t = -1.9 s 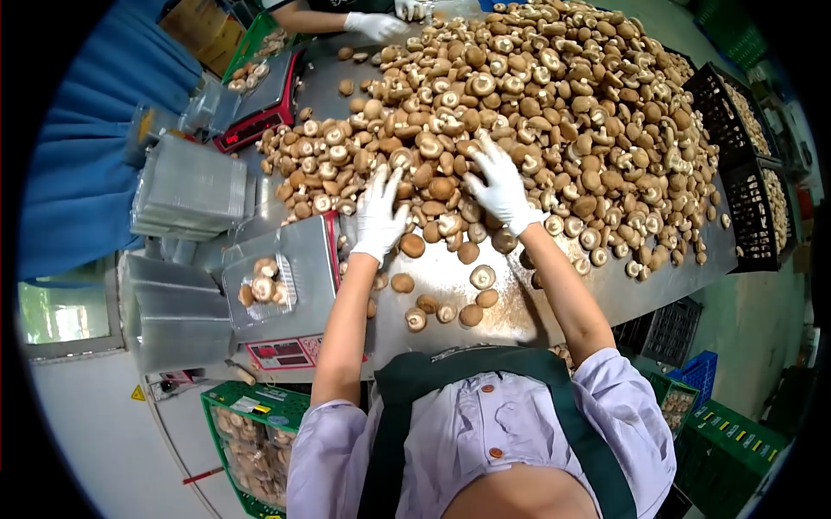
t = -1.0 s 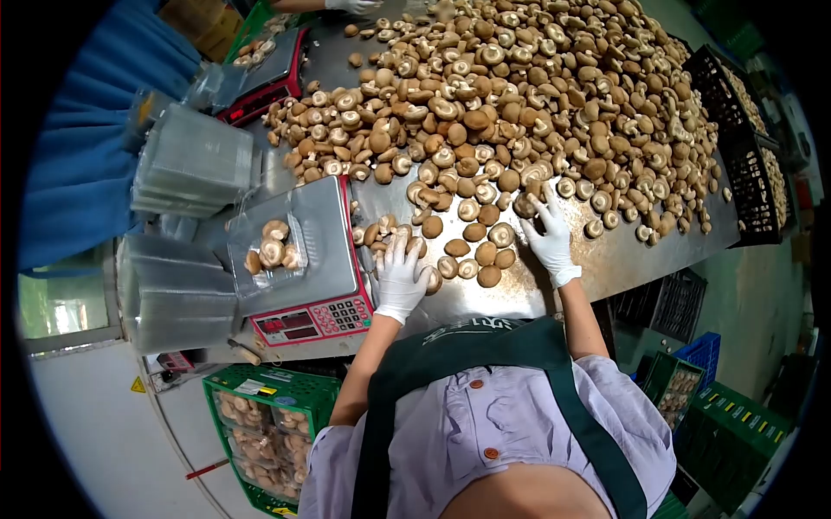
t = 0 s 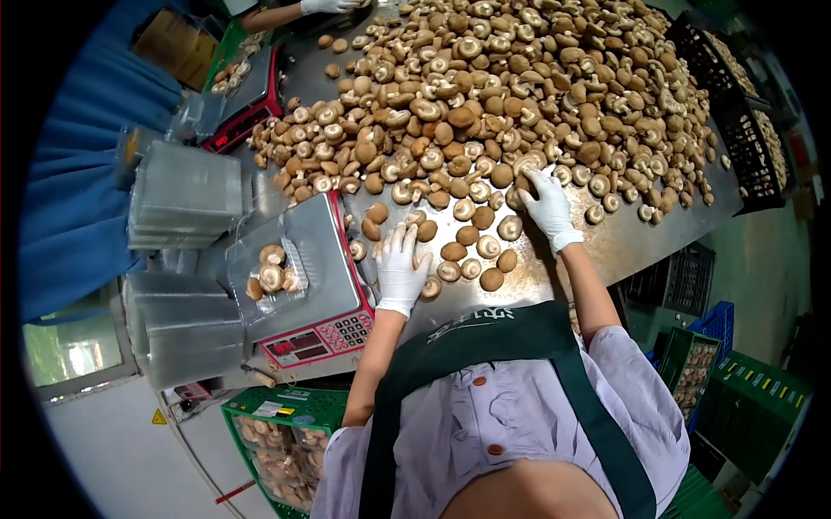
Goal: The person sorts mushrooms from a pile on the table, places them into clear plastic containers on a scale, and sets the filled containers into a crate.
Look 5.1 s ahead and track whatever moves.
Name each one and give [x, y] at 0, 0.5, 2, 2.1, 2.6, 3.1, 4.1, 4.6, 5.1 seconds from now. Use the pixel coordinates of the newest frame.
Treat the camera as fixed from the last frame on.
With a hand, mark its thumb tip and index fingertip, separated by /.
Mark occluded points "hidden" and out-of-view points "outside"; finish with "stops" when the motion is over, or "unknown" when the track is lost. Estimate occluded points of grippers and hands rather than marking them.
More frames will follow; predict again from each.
handful of shiitake mushrooms: hidden hidden [447, 248] [442, 249] [439, 250] [454, 260] [250, 280] [260, 283] [264, 297]
left hand: [430, 258]/[417, 226] [446, 211]/[436, 184] [423, 231]/[458, 223] [421, 234]/[454, 223] [459, 258]/[451, 226] [444, 253]/[466, 235] [249, 279]/[236, 271] [252, 273]/[227, 276] [406, 255]/[405, 233]
right hand: [522, 194]/[527, 170] [567, 196]/[568, 180] [461, 252]/[463, 221] [467, 247]/[463, 216] [519, 200]/[518, 180] [482, 229]/[476, 205] [478, 232]/[471, 211] [476, 235]/[471, 221] [424, 223]/[414, 214]

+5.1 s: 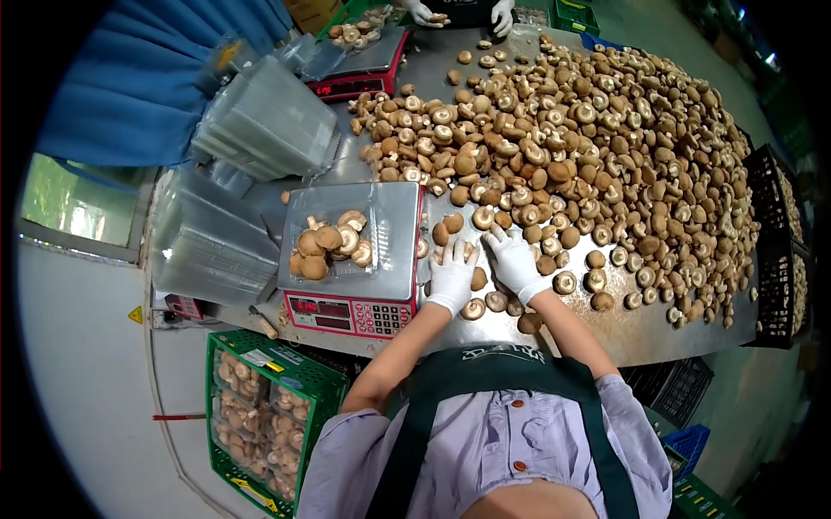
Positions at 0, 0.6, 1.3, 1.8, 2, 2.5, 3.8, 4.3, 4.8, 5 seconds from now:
large brown shiitake mushroom: [462, 250] [463, 254] [477, 267] [341, 237] [343, 251] [336, 263] hidden hidden hidden hidden
left hand: [466, 271]/[473, 251] [457, 253]/[460, 240] [483, 271]/[481, 251] [374, 234]/[344, 211] [344, 238]/[322, 219] [274, 269]/[261, 255] [306, 247]/[299, 232] [262, 244]/[271, 235] [237, 254]/[249, 244] [249, 251]/[261, 242]
right hand: [495, 250]/[490, 238] [492, 218]/[486, 207] [496, 276]/[494, 261] [505, 276]/[502, 267] [506, 275]/[503, 267] [457, 272]/[450, 260] [338, 242]/[321, 207] [355, 191]/[360, 166] [374, 149]/[372, 142] [393, 162]/[396, 155]

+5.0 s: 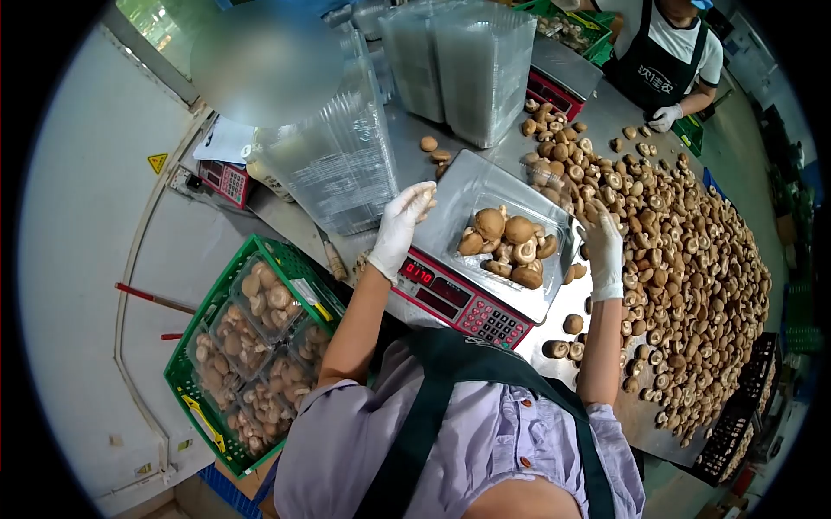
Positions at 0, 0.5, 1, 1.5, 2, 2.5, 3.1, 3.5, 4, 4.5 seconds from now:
clear plastic clamshell container: [509, 243] [506, 238] [504, 246] [467, 308] [401, 316] [175, 383] [201, 376] [181, 410] hidden hidden
clear plastic clamshell container: hidden hidden hidden hidden hidden hidden hidden hidden [340, 103] outside
handful of shiitake mushrooms: [493, 232] [493, 232] [493, 232] [463, 299] [392, 304] [172, 380] [202, 374] hidden hidden hidden
left hand: [425, 190]/[434, 186] [457, 229]/[448, 202] [456, 264]/[455, 254] [418, 264]/[421, 254] [378, 315]/[366, 275] [168, 395]/[173, 384] [184, 351]/[176, 349] [290, 187]/[284, 161] [305, 128]/[313, 113] [210, 22]/[212, 9]
right hand: [604, 211]/[594, 200] [569, 266]/[568, 250] [546, 290]/[547, 288] [528, 294]/[532, 284] [447, 318]/[442, 293] [401, 329]/[398, 325] [439, 318]/[438, 317] [487, 318]/[486, 315] [562, 342]/[560, 337] [574, 356]/[570, 349]

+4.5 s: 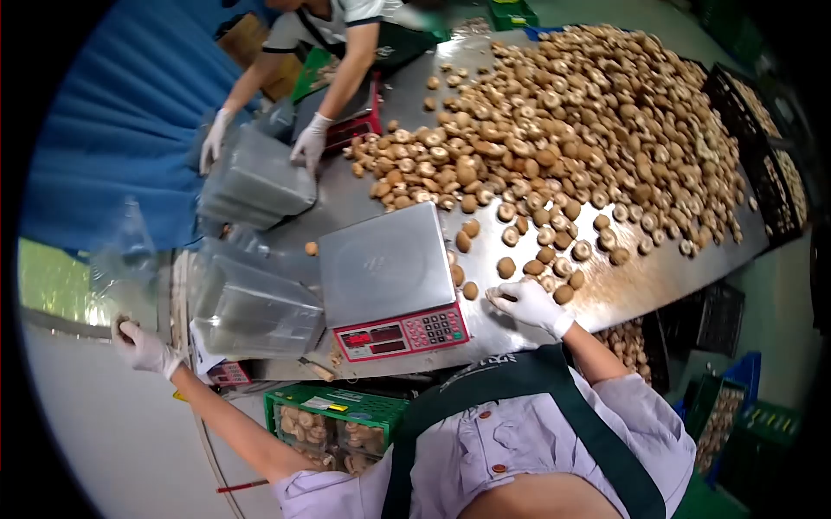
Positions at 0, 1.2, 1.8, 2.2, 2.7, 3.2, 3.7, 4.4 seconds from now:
clear plastic clamshell container: [126, 269] [449, 225] stops
handful of shiitake mushrooms: hidden hidden [527, 247] [528, 268] [525, 283] [514, 290] [517, 296] [456, 269]
left hand: [131, 317]/[127, 311] [540, 263]/[530, 252] [546, 254]/[537, 234] [526, 235]/[539, 238] [510, 256]/[535, 265] [500, 266]/[522, 267] [506, 271]/[528, 258] [428, 256]/[456, 237]
right hand: [494, 301]/[492, 298] [578, 255]/[579, 251] [569, 214]/[570, 199] [580, 232]/[577, 218] [536, 220]/[536, 198] [558, 212]/[555, 194] [539, 236]/[533, 212] [589, 237]/[584, 233]

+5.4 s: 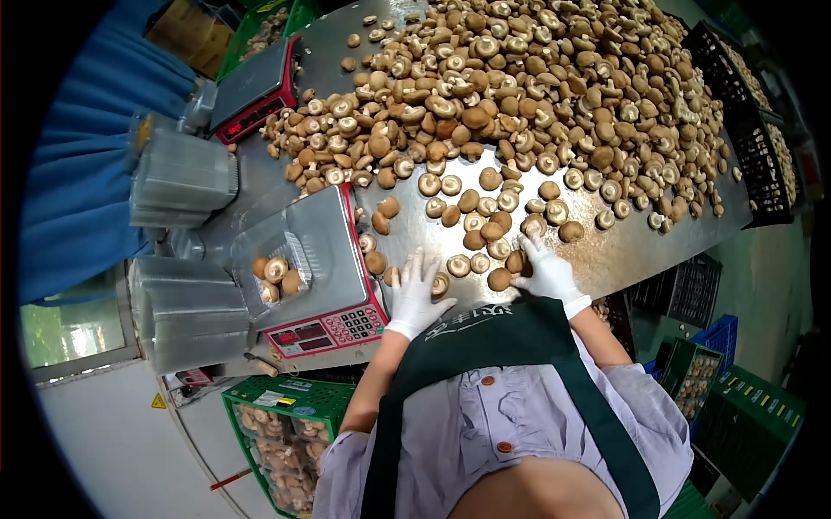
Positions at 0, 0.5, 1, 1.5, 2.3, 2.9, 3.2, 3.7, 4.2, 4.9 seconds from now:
handful of shiitake mushrooms: hidden hidden hidden hidden hidden hidden [471, 142] [432, 213] [456, 266] [387, 266]
left hand: [450, 295]/[439, 259] [446, 215]/[439, 198] [472, 217]/[461, 181] [455, 254]/[446, 221] [450, 240]/[436, 208] [478, 165]/[470, 135] [478, 162]/[476, 143] [420, 203]/[430, 191] [429, 236]/[474, 239] [355, 250]/[389, 233]
right hand: [513, 278]/[521, 236] [489, 253]/[494, 227] [485, 180]/[490, 148] [495, 220]/[490, 209] [491, 165]/[488, 137] [510, 224]/[511, 196] [570, 178]/[561, 173] [490, 166]/[494, 147] [500, 217]/[496, 196] [482, 210]/[481, 194]

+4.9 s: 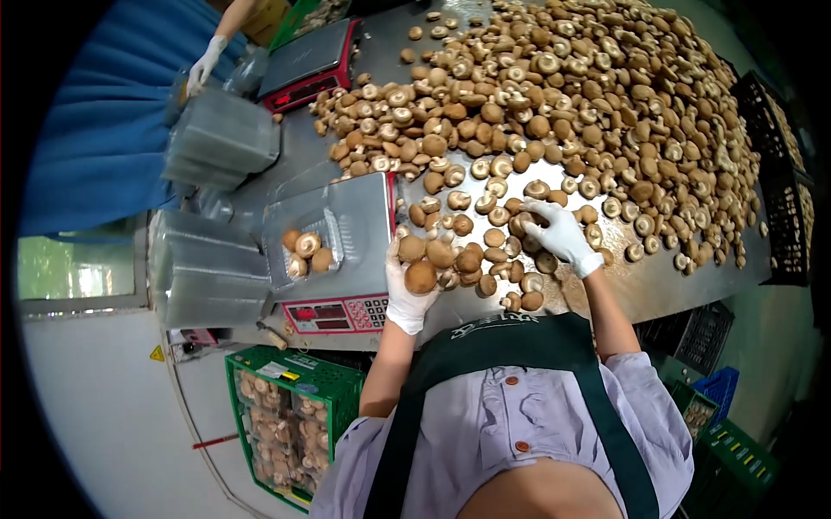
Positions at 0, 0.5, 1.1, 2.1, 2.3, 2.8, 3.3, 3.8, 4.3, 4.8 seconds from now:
handful of shiitake mushrooms: [426, 261] [321, 249] [313, 246] [316, 255] stops
handful of shiitake mushrooms: hidden hidden hidden hidden [455, 176] [470, 192] [474, 241] [466, 246] [461, 244] [462, 230]
left hand: [396, 240]/[431, 229] [293, 245]/[310, 215] [338, 245]/[304, 227] [465, 193]/[450, 170] [475, 198]/[463, 172] [457, 203]/[466, 173] [462, 214]/[484, 217] [452, 225]/[473, 222] [442, 223]/[466, 217] [431, 221]/[458, 210]
right hand: [524, 223]/[524, 207] [543, 224]/[544, 212] [490, 146]/[493, 135] [521, 220]/[528, 183] [540, 208]/[545, 183] [567, 128]/[574, 111] [524, 167]/[535, 148] [559, 198]/[563, 179] [546, 153]/[544, 139] [519, 164]/[525, 141]

